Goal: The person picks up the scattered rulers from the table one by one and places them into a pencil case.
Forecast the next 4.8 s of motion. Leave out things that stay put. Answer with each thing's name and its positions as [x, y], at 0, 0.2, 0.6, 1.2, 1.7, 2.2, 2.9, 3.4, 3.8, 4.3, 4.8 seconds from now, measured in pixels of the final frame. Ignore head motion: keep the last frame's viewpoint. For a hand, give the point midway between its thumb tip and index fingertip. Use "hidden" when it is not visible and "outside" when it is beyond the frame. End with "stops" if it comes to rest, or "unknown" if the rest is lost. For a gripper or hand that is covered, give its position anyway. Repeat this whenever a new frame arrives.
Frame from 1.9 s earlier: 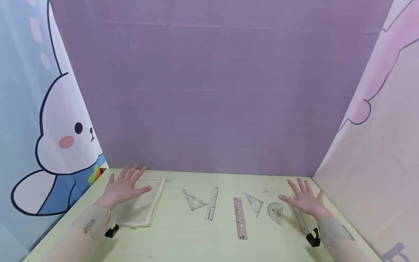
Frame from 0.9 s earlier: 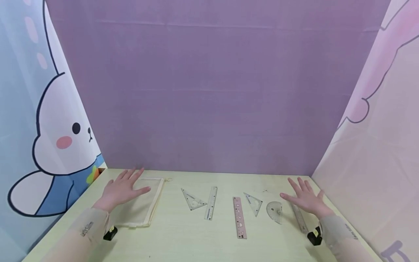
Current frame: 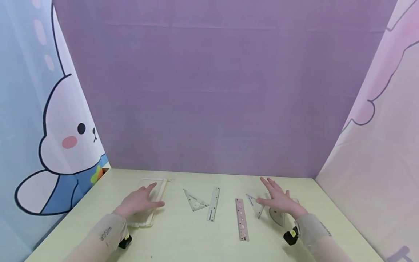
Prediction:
left hand: [158, 194] [157, 196] [155, 202] [150, 203] stops
right hand: [259, 189] [257, 189] [253, 191] [227, 194] [203, 195] [192, 202] [191, 209] [192, 201] [189, 207] stops

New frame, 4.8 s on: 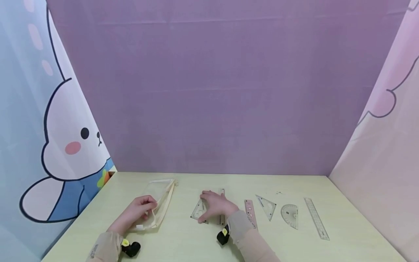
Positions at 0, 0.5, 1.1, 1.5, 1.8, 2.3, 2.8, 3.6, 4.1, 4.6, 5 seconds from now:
clear triangular set square: [199, 211] [198, 212] [199, 214] [199, 212] [199, 213] [199, 217] [204, 206] [205, 200] [206, 201] [203, 201] [199, 201]
right hand: [198, 209] [198, 208] [197, 206] [198, 205] [197, 206] [197, 203] [201, 189] [201, 193] stops

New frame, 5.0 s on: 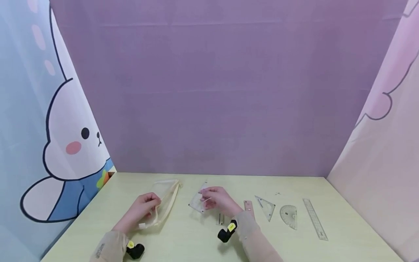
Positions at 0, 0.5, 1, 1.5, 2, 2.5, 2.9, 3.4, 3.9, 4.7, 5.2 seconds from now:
clear triangular set square: [199, 201] [187, 203] [179, 201] [171, 202] [168, 202] [165, 202] hidden hidden hidden hidden hidden
right hand: [199, 194] [189, 199] [181, 197] [173, 201] [169, 203] [166, 204] [171, 198] [208, 187] [226, 185] [219, 195] [217, 200]

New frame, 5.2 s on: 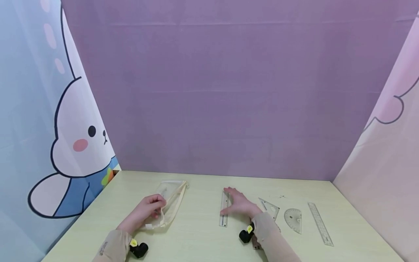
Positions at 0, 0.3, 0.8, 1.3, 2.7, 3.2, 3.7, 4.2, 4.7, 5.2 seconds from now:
short clear straight ruler: [224, 208] [224, 208] [224, 207] [225, 206] [227, 203] [227, 203] [225, 202] [227, 199] stops
right hand: [221, 201] [221, 201] [220, 199] [222, 194] [226, 189] [225, 190] [227, 189] [228, 186] stops

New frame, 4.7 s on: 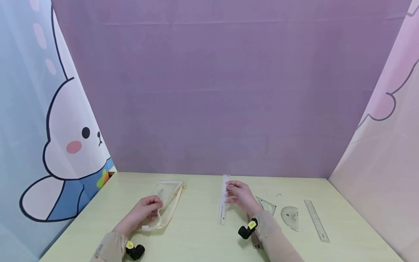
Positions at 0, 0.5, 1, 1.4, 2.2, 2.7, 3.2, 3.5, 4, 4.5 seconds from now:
short clear straight ruler: [225, 198] [225, 197] [224, 197] [225, 197] [223, 198] [223, 199] [222, 198] [221, 198] [217, 195] [215, 196]
right hand: [225, 186] [226, 186] [225, 186] [224, 186] [222, 187] [222, 188] [222, 188] [220, 187] [219, 185] [215, 186]

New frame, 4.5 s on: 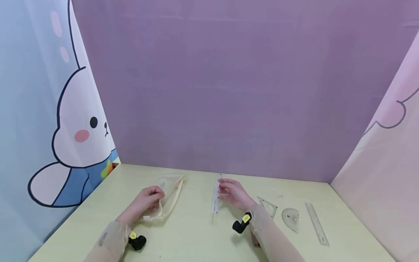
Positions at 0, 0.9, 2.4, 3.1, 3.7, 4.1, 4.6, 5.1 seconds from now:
short clear straight ruler: [217, 194] [208, 193] [193, 195] [184, 195] [177, 197] [175, 197] [170, 196] [168, 196]
right hand: [217, 184] [209, 183] [194, 186] [186, 186] [178, 188] [175, 189] [170, 190] [168, 193]

